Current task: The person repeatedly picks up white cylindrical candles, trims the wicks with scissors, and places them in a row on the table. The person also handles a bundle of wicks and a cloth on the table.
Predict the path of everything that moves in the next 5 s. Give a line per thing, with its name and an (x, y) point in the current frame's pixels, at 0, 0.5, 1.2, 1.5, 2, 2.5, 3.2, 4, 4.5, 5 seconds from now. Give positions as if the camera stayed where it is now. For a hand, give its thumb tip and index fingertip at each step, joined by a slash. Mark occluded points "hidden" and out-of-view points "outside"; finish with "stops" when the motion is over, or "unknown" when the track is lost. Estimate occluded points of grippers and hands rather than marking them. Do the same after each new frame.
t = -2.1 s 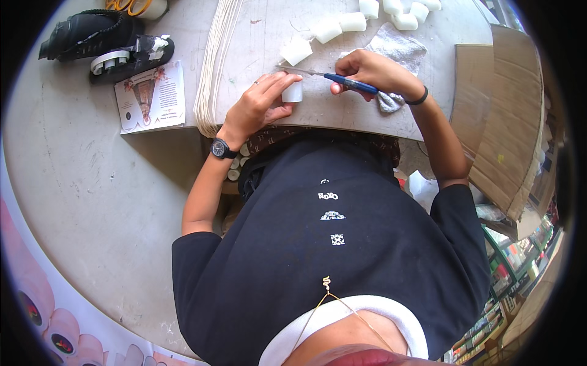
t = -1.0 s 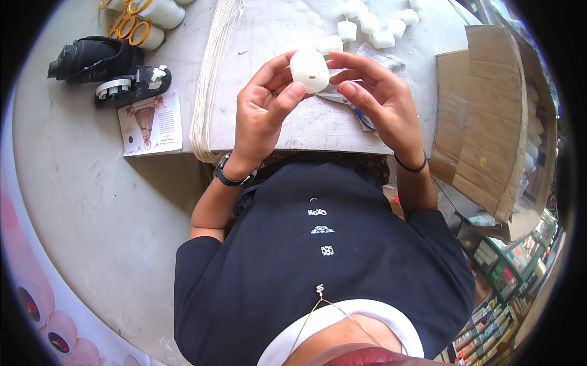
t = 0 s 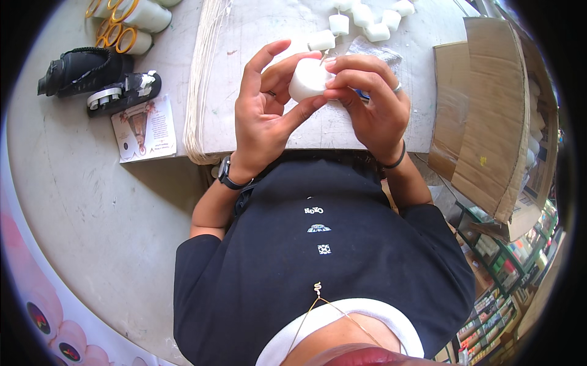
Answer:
white cylindrical candle: (309, 81) (324, 78) (308, 68) (300, 68) outside outside outside outside outside outside
left hand: (325, 102)/(285, 39) (334, 100)/(301, 37) (318, 87)/(260, 35) (307, 84)/(250, 38) (274, 76)/(220, 44) (250, 114)/(257, 112) (259, 117)/(265, 112) stops
right hand: (327, 87)/(331, 76) (398, 51)/(398, 51) (317, 69)/(317, 59) (309, 55)/(307, 55) outside outside outside outside outside outside

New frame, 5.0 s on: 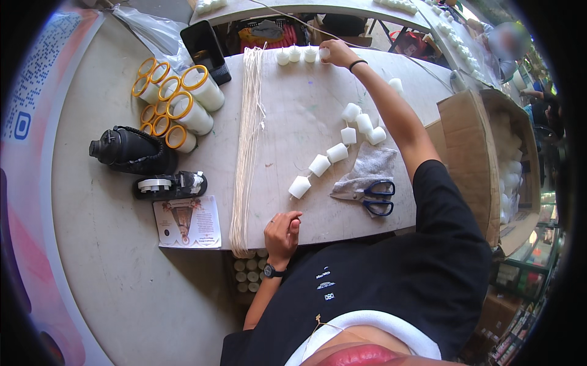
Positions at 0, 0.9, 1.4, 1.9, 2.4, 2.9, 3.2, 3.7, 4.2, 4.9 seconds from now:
blue-handled scissors: (364, 196) (364, 196) (364, 196) (364, 196) (364, 196) (364, 196) (364, 196) (363, 194) (364, 198) (347, 199)
white cylindrical candle: (325, 54) (322, 53) (310, 51) (311, 53) (318, 54) (321, 52) hidden hidden hidden hidden
white cylindrical candle: (299, 187) (299, 187) (299, 187) (299, 187) (299, 187) (299, 187) (299, 187) (299, 188) (303, 200) (305, 199)
string of white candles joined by wick: (349, 135) (349, 135) (349, 135) (349, 135) (349, 135) (349, 135) (349, 135) (349, 135) (345, 134) (349, 112)
left hand: (298, 218)/(299, 216) (295, 217)/(297, 215) (294, 217)/(297, 218) (294, 217)/(296, 218) (295, 217)/(297, 217) (294, 216)/(297, 216) (279, 210)/(283, 209) (293, 202)/(311, 182) (299, 211)/(310, 188) (297, 209)/(313, 189)
right hand: (322, 61)/(322, 50) (318, 62)/(316, 42) (292, 65)/(294, 44) (293, 66)/(298, 48) (309, 61)/(309, 47) (311, 63)/(312, 40) (345, 63)/(343, 50) (381, 202)/(376, 184) (379, 213)/(372, 192) (338, 206)/(348, 211)

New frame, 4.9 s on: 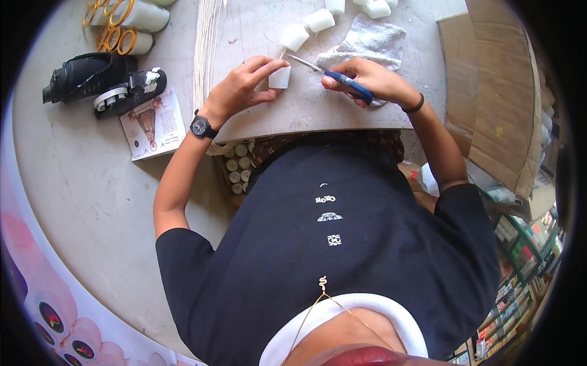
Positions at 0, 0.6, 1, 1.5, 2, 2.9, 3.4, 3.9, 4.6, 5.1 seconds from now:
blue-handled scissors: (336, 77) (328, 68) (324, 67) (383, 66) stops
white cylindrical candle: (280, 77) (279, 78) (281, 79) (271, 84) (309, 34) outside outside outside (289, 23) (305, 97)
left hand: (273, 91)/(290, 63) (274, 92)/(291, 64) (275, 92)/(292, 66) (273, 101)/(274, 70) (306, 55)/(316, 13) (268, 87)/(261, 71) (268, 85)/(261, 68) (266, 84)/(260, 69) (266, 84)/(266, 71) (296, 100)/(294, 91)
right hand: (321, 82)/(339, 93) (316, 78)/(334, 83) (314, 77)/(325, 81) (393, 90)/(386, 65) (317, 23)/(296, 12) outside outside outside (290, 44)/(278, 21) (303, 115)/(301, 94)

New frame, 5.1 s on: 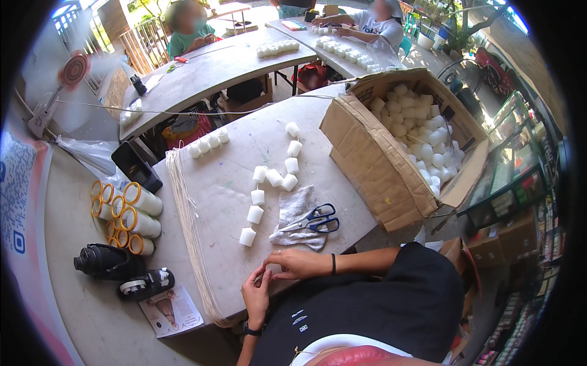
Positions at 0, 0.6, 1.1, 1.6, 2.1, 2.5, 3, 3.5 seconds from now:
white cylindrical candle: (273, 267) (272, 269) (274, 269) (272, 266) (266, 263) (253, 258) (281, 153) (273, 148)
left hand: (268, 271)/(265, 266) (270, 270)/(269, 268) (273, 271)/(270, 268) (270, 269)/(270, 265) (259, 268)/(262, 263) (249, 260)/(252, 253) (255, 268)/(254, 263) (248, 277)/(251, 277)
right hand: (276, 279)/(269, 267) (276, 274)/(265, 263) (275, 274)/(265, 263) (275, 273)/(265, 262) (269, 272)/(257, 257) (260, 261)/(245, 249) (290, 144)/(266, 144) (282, 146)/(260, 142)

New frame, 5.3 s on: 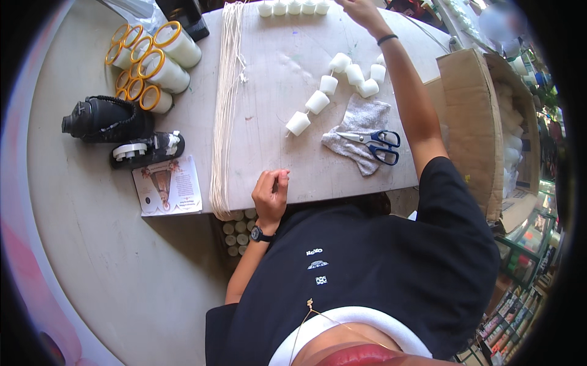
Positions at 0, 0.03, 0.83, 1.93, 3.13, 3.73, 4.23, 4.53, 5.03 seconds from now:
blue-handled scissors: (371, 141) (371, 141) (371, 141) (371, 141) (371, 141) (371, 141) (374, 145) (382, 177) (356, 190)
white cylindrical candle: (298, 124) (298, 124) (299, 131) (321, 168) (321, 178) (320, 176) (321, 176) (309, 184) (300, 176)
string of white candles joined by wick: (340, 63) (340, 63) (340, 63) (331, 90) (326, 113) (326, 113) (326, 113) (326, 125) (326, 130)
left hand: (284, 171)/(284, 172) (284, 170)/(284, 172) (309, 138)/(302, 115) (315, 182)/(322, 169) (318, 181)/(316, 174) (319, 181)/(313, 169) (330, 186)/(310, 162) (307, 177)/(309, 166) (291, 177)/(300, 162)
right hand: outside (338, 1)/(337, 0) (314, 120)/(308, 115) (324, 163)/(324, 157) (322, 183)/(321, 170) (340, 166)/(339, 155) (391, 160)/(383, 133) (384, 194)/(371, 168) (383, 186)/(345, 201)

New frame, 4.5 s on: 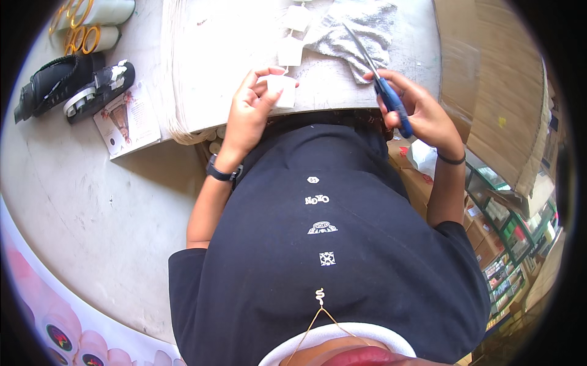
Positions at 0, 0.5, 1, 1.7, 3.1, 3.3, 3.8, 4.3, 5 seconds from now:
blue-handled scissors: (382, 88) (340, 101) (319, 100) (302, 91) (381, 40) stops
white cylindrical candle: (281, 92) (267, 82) (252, 88) (244, 91) (261, 37) (261, 42) outside hidden outside
string of white candles joined by wick: (298, 15) (293, 17) outside outside outside outside outside outside outside
left hand: (276, 84)/(280, 71) (250, 85)/(269, 66) (228, 94)/(256, 71) (218, 103)/(250, 75) (243, 51)/(254, 26) (237, 47)/(250, 24) outside (247, 72)/(230, 47) (247, 75)/(230, 50)
right hand: (385, 112)/(368, 75) (384, 99)/(331, 115) (341, 93)/(312, 119) (326, 90)/(300, 106) (305, 9)/(280, 38) (278, 12)/(255, 36) outside unknown

